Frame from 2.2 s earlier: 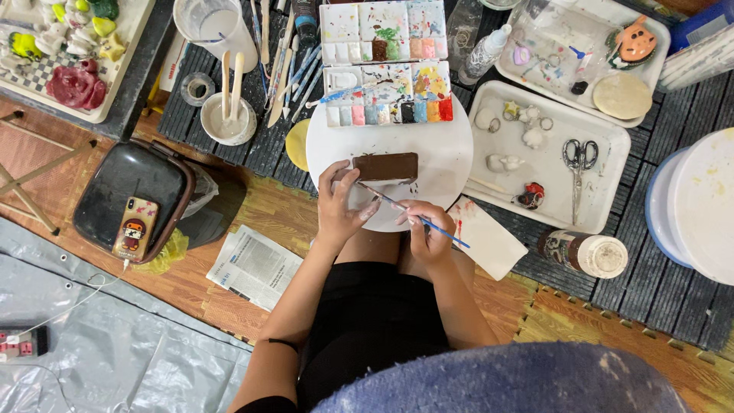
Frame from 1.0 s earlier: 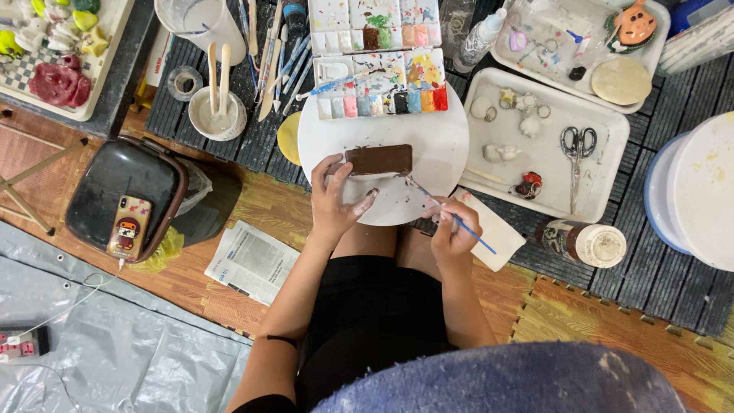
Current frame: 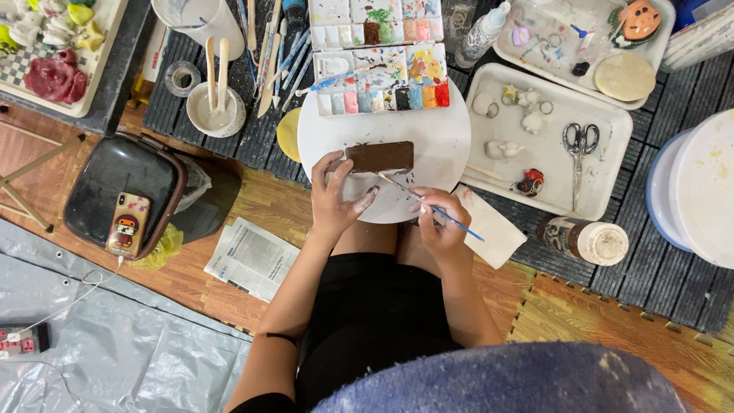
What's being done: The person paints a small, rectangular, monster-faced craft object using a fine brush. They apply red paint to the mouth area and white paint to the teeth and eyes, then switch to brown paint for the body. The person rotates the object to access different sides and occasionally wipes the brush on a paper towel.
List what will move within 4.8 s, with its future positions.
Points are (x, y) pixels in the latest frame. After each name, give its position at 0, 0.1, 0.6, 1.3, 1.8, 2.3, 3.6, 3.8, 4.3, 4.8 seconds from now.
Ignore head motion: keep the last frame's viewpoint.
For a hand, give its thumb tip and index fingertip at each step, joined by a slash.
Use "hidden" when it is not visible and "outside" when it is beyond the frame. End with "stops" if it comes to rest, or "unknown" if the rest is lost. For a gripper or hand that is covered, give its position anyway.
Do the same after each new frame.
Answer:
fine blue-handled paintbrush: (431, 206) (435, 207) (460, 212) (447, 219) (449, 203) (454, 207) (450, 208) (462, 208) (461, 209) (485, 204)
right hand: (424, 204)/(426, 199) (428, 203)/(430, 198) (453, 210)/(457, 206) (442, 216)/(450, 211) (447, 198)/(451, 195) (457, 204)/(460, 198) (445, 205)/(449, 200) (462, 206)/(466, 201) (461, 207)/(463, 201) (483, 196)/(485, 192)

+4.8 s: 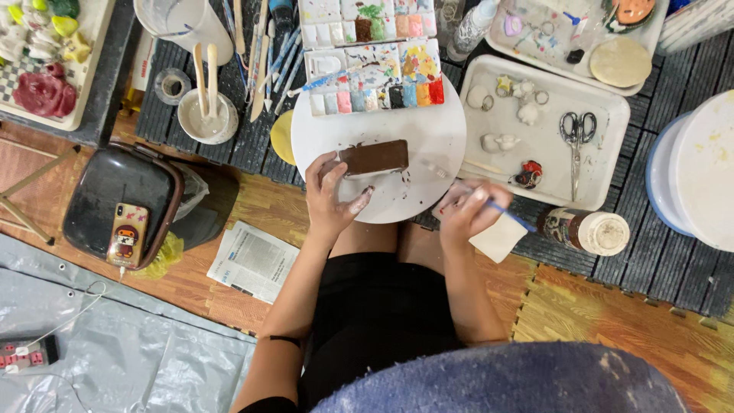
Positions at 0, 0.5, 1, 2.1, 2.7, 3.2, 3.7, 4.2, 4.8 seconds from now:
fine blue-handled paintbrush: (482, 198) (402, 44) (428, 42) (437, 209) (446, 224) (442, 220) (448, 205) (440, 211) (454, 215)
right hand: (479, 191)/(482, 186) (394, 38)/(397, 32) (417, 46)/(408, 32) (426, 198)/(428, 196) (435, 207)/(435, 204) (430, 199)/(429, 199) (423, 186)/(430, 192) (423, 190)/(428, 192) (437, 190)/(439, 193)

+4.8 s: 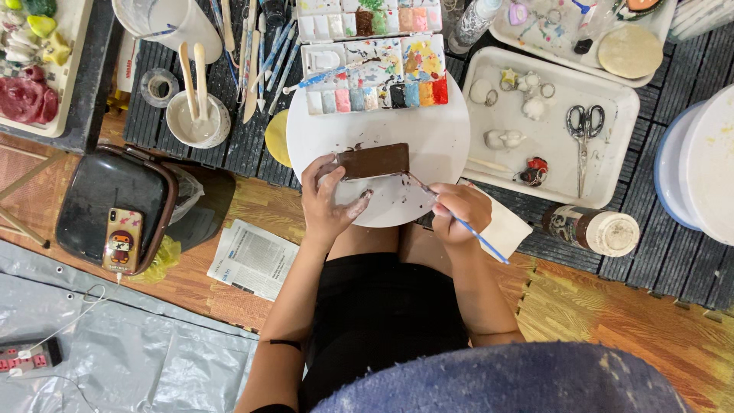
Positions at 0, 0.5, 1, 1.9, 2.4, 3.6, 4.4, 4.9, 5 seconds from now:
fine blue-handled paintbrush: (458, 218) (475, 206) (481, 198) (478, 195) (488, 193) (463, 189) (463, 195) (467, 207) (461, 206)
right hand: (440, 192)/(443, 196) (455, 188)/(455, 189) (464, 188)/(463, 180) (461, 181)/(458, 178) (472, 183)/(470, 179) (454, 181)/(452, 178) (453, 186)/(450, 183) (449, 193)/(451, 191) (443, 194)/(446, 194)

